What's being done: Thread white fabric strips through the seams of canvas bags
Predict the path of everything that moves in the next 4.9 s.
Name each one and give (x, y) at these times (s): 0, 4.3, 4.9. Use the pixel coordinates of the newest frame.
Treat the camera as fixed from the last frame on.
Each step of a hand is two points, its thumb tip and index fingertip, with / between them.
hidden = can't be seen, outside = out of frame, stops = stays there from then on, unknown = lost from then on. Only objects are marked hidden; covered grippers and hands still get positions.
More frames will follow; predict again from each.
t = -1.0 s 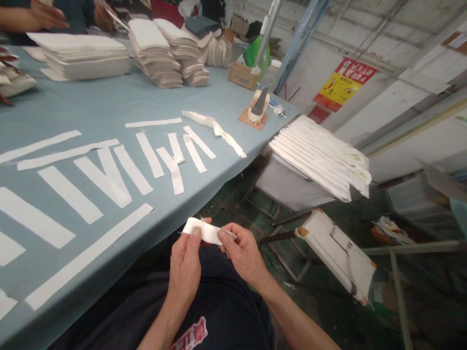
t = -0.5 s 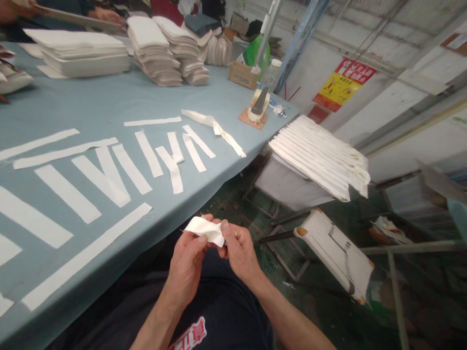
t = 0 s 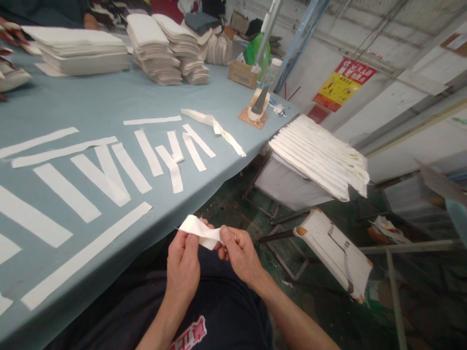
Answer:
left hand: (201, 227)/(204, 229) outside outside

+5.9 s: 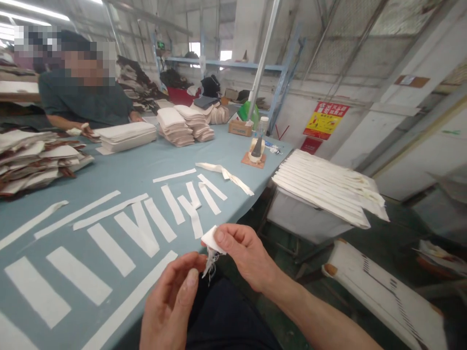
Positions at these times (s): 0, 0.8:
frayed white fabric strip: (212, 243) (221, 262)
left hand: (193, 269)/(196, 262) (217, 261)/(220, 259)
right hand: (215, 229)/(209, 255) (216, 241)/(223, 269)

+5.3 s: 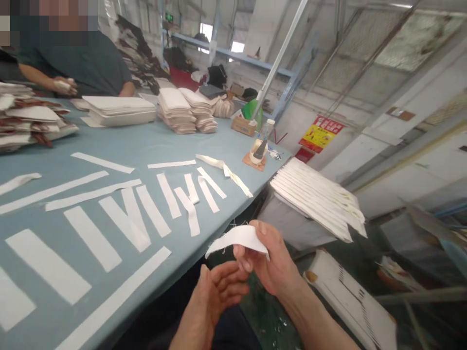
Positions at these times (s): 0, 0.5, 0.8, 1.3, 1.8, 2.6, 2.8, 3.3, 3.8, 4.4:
frayed white fabric strip: (237, 238) (219, 322) (197, 304) (195, 286) (185, 287) (159, 307) (174, 312) (199, 297) (200, 302) (193, 298)
left hand: (202, 255)/(236, 270) (214, 292)/(222, 279) (207, 301)/(217, 283) (206, 312)/(205, 297) (204, 324)/(194, 304) (169, 312)/(170, 325) (181, 314)/(185, 319) (182, 310)/(180, 317) (194, 296)/(194, 323) (175, 298)/(176, 319)
right hand: (258, 223)/(248, 252) (238, 334)/outside (252, 281)/(234, 283) (194, 287)/(198, 291) (181, 281)/(188, 296) (176, 324)/(163, 316) (179, 325)/(169, 316) (197, 291)/(192, 302) (199, 294)/(192, 305) (197, 290)/(197, 300)

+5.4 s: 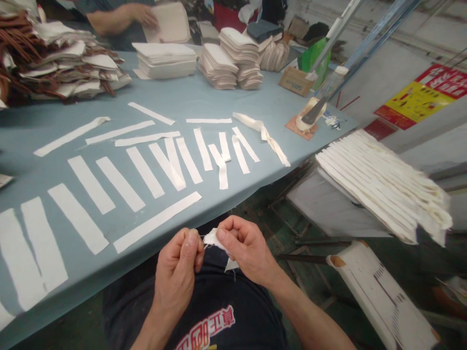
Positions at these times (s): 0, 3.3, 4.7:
frayed white fabric strip: (217, 242) (269, 268) (198, 276)
white canvas bag with brown trim: hidden (237, 280) (170, 275)
left hand: (198, 231)/(199, 259) (197, 308)/(220, 289) (148, 292)/(160, 293)
right hand: (213, 230)/(221, 241) (262, 268)/(267, 273) (191, 262)/(197, 273)

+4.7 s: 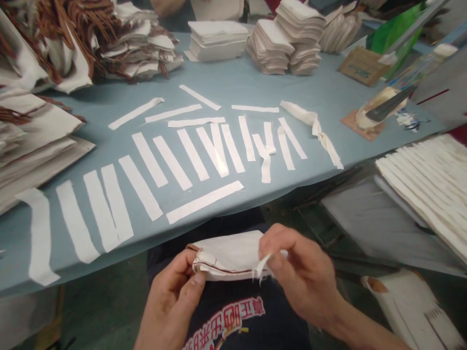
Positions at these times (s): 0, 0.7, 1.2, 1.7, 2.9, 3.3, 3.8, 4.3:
frayed white fabric strip: (264, 264) (239, 235) (233, 254) (233, 256) (252, 237) (256, 235) stops
white canvas bag with brown trim: (228, 256) (228, 258) (220, 255) (222, 251) (240, 240) (241, 235) stops
left hand: (208, 266)/(210, 268) (214, 262)/(216, 266) (218, 270)/(215, 282) (226, 263)/(222, 279) (252, 252)/(250, 268) (254, 249)/(258, 261) (250, 243)/(260, 251) (255, 246)/(256, 246)
right hand: (259, 249)/(259, 261) (254, 245)/(241, 255) (214, 275)/(222, 259) (222, 269)/(219, 259) (253, 248)/(251, 256) (258, 247)/(257, 256) (255, 242)/(255, 253) (262, 245)/(259, 253)

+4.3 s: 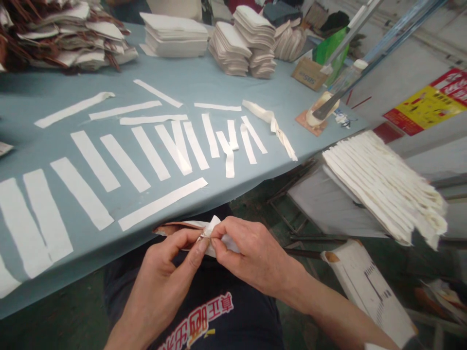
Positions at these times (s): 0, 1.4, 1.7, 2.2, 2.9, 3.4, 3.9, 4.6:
frayed white fabric strip: (212, 228) (238, 249) (243, 239) (235, 244) (226, 252) (229, 251) (224, 246) (216, 237)
white canvas bag with brown trim: (194, 231) (210, 233) (209, 235) (197, 241) (194, 242) (196, 244) (195, 244) (203, 252)
left hand: (208, 239)/(213, 239) (230, 246)/(236, 246) (214, 255)/(214, 257) (221, 265)/(214, 275) (207, 270)/(201, 281) (212, 268)/(210, 279) (198, 264)/(197, 286) (199, 261)/(186, 282)
right hand: (217, 237)/(215, 245) (236, 243)/(241, 251) (235, 245)/(235, 252) (211, 260)/(220, 269) (218, 247)/(220, 255) (215, 262)/(214, 270) (207, 265)/(208, 277) (208, 251)/(208, 257)

